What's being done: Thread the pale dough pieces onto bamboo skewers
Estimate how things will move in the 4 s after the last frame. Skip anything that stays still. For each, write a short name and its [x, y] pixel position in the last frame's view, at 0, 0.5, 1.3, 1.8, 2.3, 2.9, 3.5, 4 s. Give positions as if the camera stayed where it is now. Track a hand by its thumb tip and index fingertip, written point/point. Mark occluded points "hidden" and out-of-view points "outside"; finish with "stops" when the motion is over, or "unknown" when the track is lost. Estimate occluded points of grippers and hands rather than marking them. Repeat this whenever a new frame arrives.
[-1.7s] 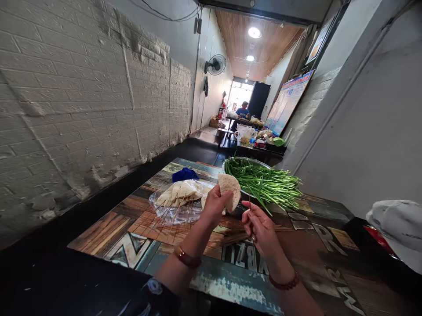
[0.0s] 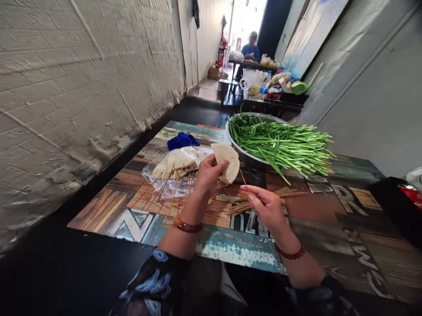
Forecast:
pale half-round dough piece: [227, 162] [229, 163] [230, 162] [233, 162] [236, 161] [240, 164] [236, 166] [233, 167]
bamboo skewer: [249, 191] [247, 200] [246, 197] [245, 196] [247, 200] [254, 210] [251, 200] [247, 194]
left hand: [232, 162]/[229, 154] [234, 164]/[231, 156] [235, 164]/[232, 156] [239, 165]/[235, 157] [242, 167]/[238, 157] [245, 169]/[241, 160] [240, 166]/[237, 160] [238, 166]/[235, 159]

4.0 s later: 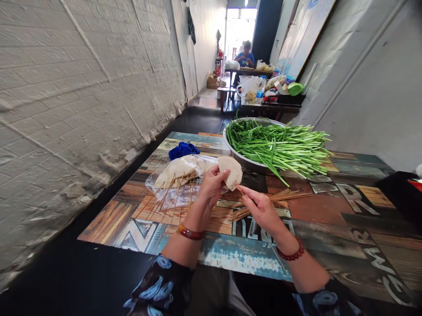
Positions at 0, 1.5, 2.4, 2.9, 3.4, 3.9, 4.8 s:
right hand: [243, 197]/[234, 187] [244, 193]/[239, 195] [243, 195]/[238, 199] [243, 195]/[237, 192] [245, 196]/[237, 187] stops

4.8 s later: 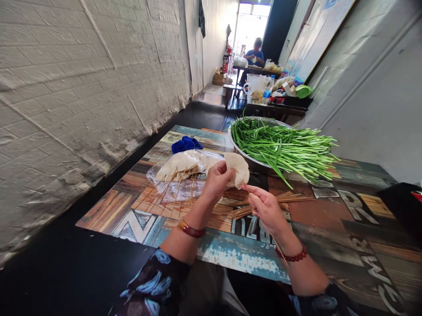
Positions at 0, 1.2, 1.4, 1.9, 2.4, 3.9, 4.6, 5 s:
pale half-round dough piece: [237, 169] [242, 171] [241, 171] [231, 174] stops
bamboo skewer: [251, 196] [253, 208] [251, 203] [242, 201] [240, 198] [237, 197] stops
left hand: [238, 169]/[238, 164] [243, 173]/[239, 165] [240, 168]/[237, 165] [230, 163]/[228, 164] [228, 162]/[226, 164] [229, 165]/[222, 165] [222, 166]/[218, 159] [224, 166]/[221, 161]
right hand: [248, 194]/[241, 187] [246, 187]/[247, 188] [245, 188]/[245, 189] [238, 195]/[236, 196] [238, 196]/[237, 198] [236, 195]/[235, 197] [239, 194]/[237, 198] [239, 193]/[237, 196]

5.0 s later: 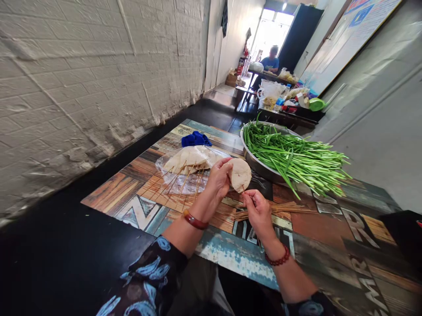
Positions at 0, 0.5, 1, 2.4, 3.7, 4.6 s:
pale half-round dough piece: [240, 175] [240, 174] [243, 175] [232, 168] [230, 166] [227, 167]
left hand: [235, 165]/[232, 160] [236, 166]/[232, 161] [240, 167]/[236, 164] [232, 155]/[234, 156] [228, 155]/[232, 155] [226, 157]/[230, 152]

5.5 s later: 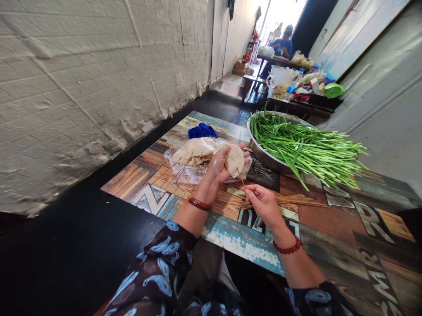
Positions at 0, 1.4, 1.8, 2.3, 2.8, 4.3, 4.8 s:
pale half-round dough piece: [234, 161] [231, 156] [204, 155] [172, 171] [172, 169] hidden hidden
bamboo skewer: [245, 186] [246, 184] [221, 180] [190, 197] [183, 186] hidden hidden
clear plastic bag holding dough pieces: [196, 156] [208, 159] [204, 159] [207, 162] [207, 165] [196, 168] [192, 176]
left hand: [231, 146]/[238, 143] [184, 155]/[184, 148] [178, 146]/[181, 148] [172, 141]/[175, 144] [170, 154]/[172, 155] [149, 187]/[147, 186] [157, 194]/[156, 177]
right hand: [244, 190]/[241, 190] [247, 188]/[244, 185] [220, 183]/[219, 181] [188, 200]/[194, 199] [176, 179]/[179, 189] [228, 131]/[221, 139] [220, 123]/[214, 132]

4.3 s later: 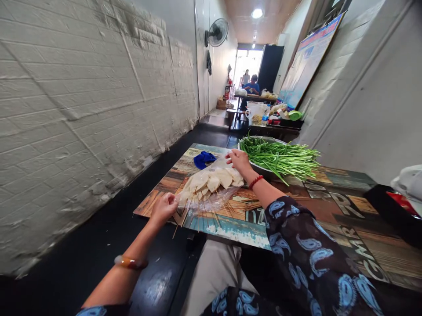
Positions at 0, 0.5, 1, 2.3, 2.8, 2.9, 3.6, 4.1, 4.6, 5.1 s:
left hand: [177, 202]/[175, 202] [188, 202]/[185, 191] [220, 211]/[226, 201] [227, 180]/[228, 178] [233, 194]/[234, 194] [239, 203]/[241, 202] [255, 204]/[251, 206] stops
right hand: [229, 153]/[225, 159] [225, 149]/[221, 155] [237, 159]/[234, 155] [265, 199]/[260, 196] [255, 203]/[252, 205] [253, 202]/[250, 204] [258, 204]/[254, 205] [260, 202]/[258, 205] stops

